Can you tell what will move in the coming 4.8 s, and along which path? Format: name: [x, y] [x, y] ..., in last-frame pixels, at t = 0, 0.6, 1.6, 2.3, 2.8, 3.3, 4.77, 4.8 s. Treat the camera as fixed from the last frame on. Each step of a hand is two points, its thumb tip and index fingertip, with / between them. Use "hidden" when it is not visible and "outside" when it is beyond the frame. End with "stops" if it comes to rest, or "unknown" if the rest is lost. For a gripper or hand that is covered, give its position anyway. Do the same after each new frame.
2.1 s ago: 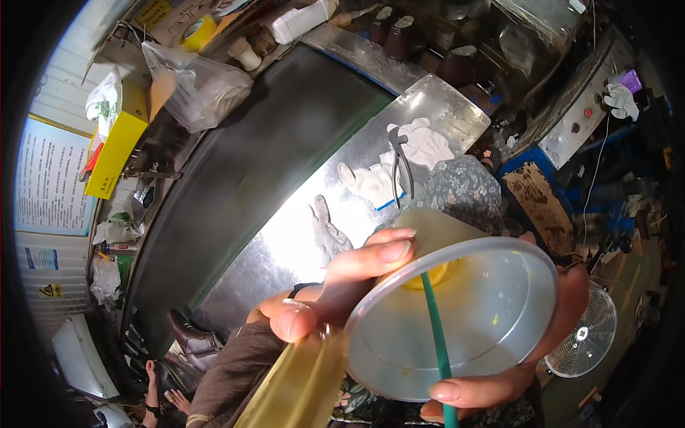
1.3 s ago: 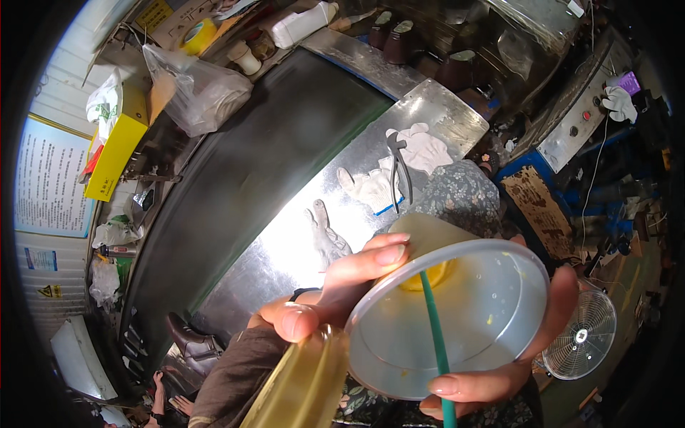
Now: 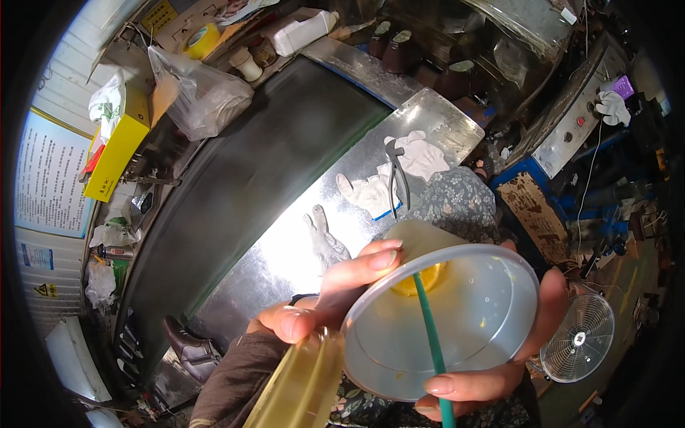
gold cup lid: [301, 385] [305, 389] [319, 388] [320, 394] [327, 396] [325, 398] [329, 383] [327, 384]
green straw: [435, 345] [440, 349] [444, 346] [438, 351] [445, 355] [445, 358] [468, 337] [467, 338]
left hand: [313, 323]/[377, 285] [307, 334]/[374, 299] [302, 348]/[377, 314] [303, 362]/[309, 372] [303, 371]/[318, 380] [295, 377]/[298, 380] [315, 320]/[400, 267] [313, 317]/[398, 268]
right hand: [343, 315]/[395, 282] [437, 403]/[451, 362] [422, 420]/[449, 406] [436, 392]/[457, 378] [419, 411]/[449, 404] [425, 416]/[453, 408] [470, 360]/[485, 357] [467, 358]/[482, 356]

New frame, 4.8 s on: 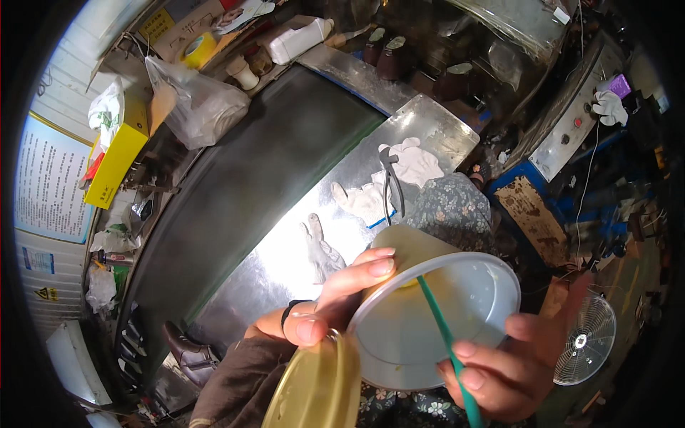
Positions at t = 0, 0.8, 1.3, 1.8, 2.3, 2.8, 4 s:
gold plastic cup: [432, 308] [433, 310] [433, 311] [440, 308] [426, 282] [433, 267] [413, 240]
gold cup lid: [315, 387] [314, 393] [314, 397] [321, 391] [297, 353] [351, 353] [302, 262]
green straw: [451, 345] [433, 373] [434, 370] [441, 360] [441, 329] [443, 305] [448, 283]
right hand: [451, 365]/[466, 363] outside/[433, 426] outside/[436, 423] [420, 426]/[444, 419] [425, 360]/[451, 354] [441, 320]/[462, 327] [417, 323]/[518, 208]

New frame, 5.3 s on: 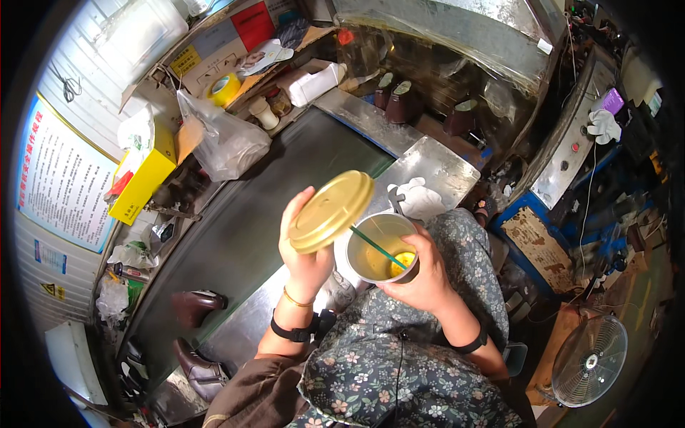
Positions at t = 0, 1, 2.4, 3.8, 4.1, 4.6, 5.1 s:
gold plastic cup: [383, 249] [394, 244] [430, 301] [409, 289] [409, 289] [438, 278] [437, 297]
gold cup lid: [331, 211] [358, 207] [449, 231] [482, 230] [481, 231] [481, 216] [461, 240]
green straw: [379, 248] [369, 240] [428, 254] [460, 259] [447, 259] [440, 248] [440, 264]
left hand: [328, 220]/[312, 193] [384, 278]/[379, 228] [391, 312]/[439, 257] [376, 287]/[412, 257] [384, 292]/[414, 257] [427, 319]/[424, 239] [421, 340]/[417, 254]
right hand: [382, 282]/[404, 237] [390, 275]/[424, 232] [499, 227]/[445, 214] [520, 249]/[483, 201] [511, 253]/[479, 199] [516, 228]/[483, 196] [498, 254]/[459, 221]

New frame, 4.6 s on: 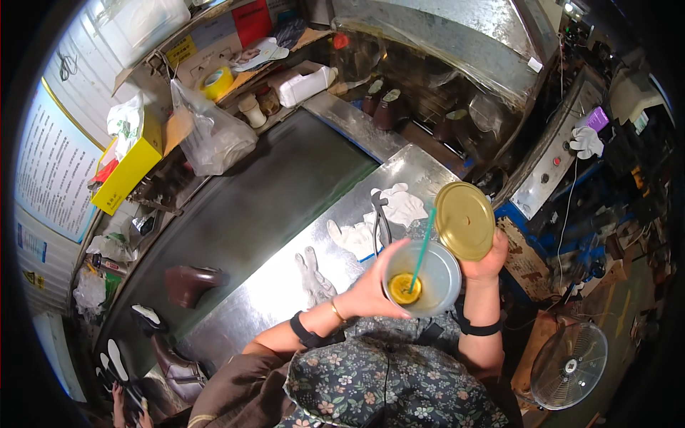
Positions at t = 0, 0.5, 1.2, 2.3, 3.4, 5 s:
gold plastic cup: [421, 278] [420, 296] [414, 302] [414, 297] [407, 293] [358, 267]
gold cup lid: [463, 220] [444, 241] [427, 247] [426, 247] [433, 208] [352, 261]
green straw: [423, 249] [424, 264] [421, 270] [419, 267] [418, 265] hidden
left hand: [410, 318]/[408, 241] [405, 337]/[401, 254] [381, 335]/[413, 284] [390, 328]/[416, 271] [386, 337]/[411, 286] [346, 268]/[347, 259]
right hand: [497, 232]/[465, 202] [480, 255]/[442, 224] [457, 256]/[422, 235] [457, 254]/[423, 232] [435, 228]/[441, 204] [314, 241]/[314, 231]

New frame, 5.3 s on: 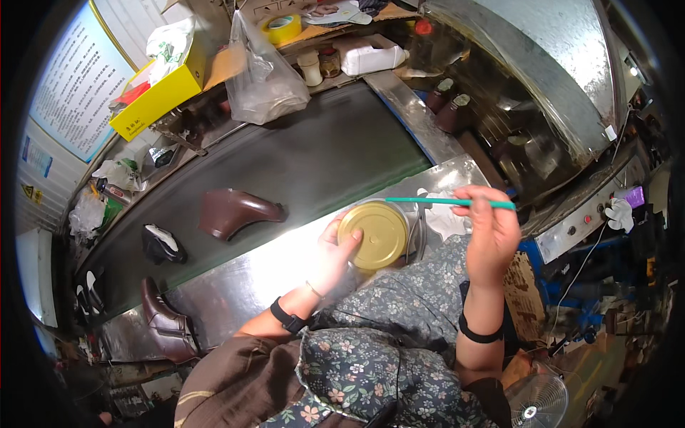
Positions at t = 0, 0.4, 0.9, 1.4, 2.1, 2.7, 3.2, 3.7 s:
gold plastic cup: [375, 255] [381, 252] [378, 253] [378, 247] [381, 247] [357, 133] [393, 71] [385, 60]
gold cup lid: [372, 234] [380, 229] [376, 231] [382, 225] [385, 226] [353, 114] [392, 60] [386, 44]
green straw: [449, 201] [446, 236] [388, 228] [390, 221] [393, 222] [350, 97] [392, 48] [388, 33]
left hand: [357, 231]/[359, 215] [362, 221]/[353, 201] [370, 228]/[362, 202] [374, 229]/[362, 196] [387, 256]/[383, 210] [371, 156]/[344, 129] [407, 85]/[377, 72] [392, 85]/[360, 76]
right hand: [475, 196]/[466, 190] [471, 227]/[462, 224] [373, 232]/[379, 221] [366, 258]/[389, 204] [386, 253]/[393, 208] [435, 276]/[443, 261] [428, 275]/[431, 272] [422, 306]/[420, 296]

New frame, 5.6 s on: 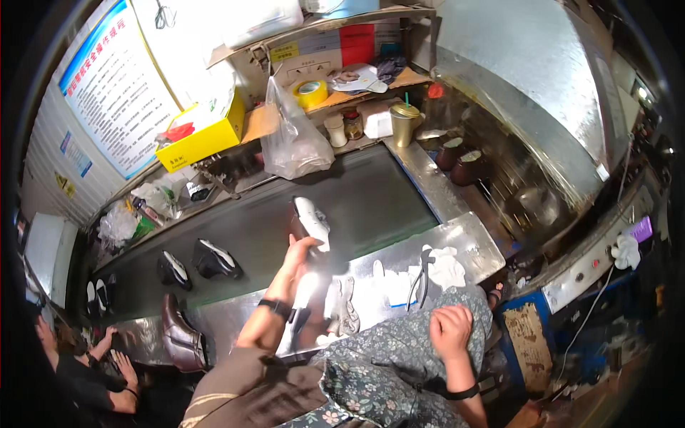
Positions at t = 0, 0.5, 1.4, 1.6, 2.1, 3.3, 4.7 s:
brown boot with white insole: [309, 226] [450, 351] [431, 334] [410, 334] [419, 368] [451, 350] [445, 354]
metal lasting pliers: [421, 278] [421, 278] hidden hidden hidden [472, 364] [447, 343]
left hand: [311, 243]/[297, 234] [422, 372]/[452, 311] [424, 330]/[440, 300] [405, 332]/[417, 300] [441, 351]/[459, 331] [470, 308]/[480, 296] [463, 318]/[482, 306]
right hand: [435, 317]/[436, 316] [487, 309]/[494, 299] [424, 280]/[422, 277] [404, 272]/[399, 271] [460, 271]/[449, 274] [484, 380]/[468, 385] [445, 361]/[450, 364]

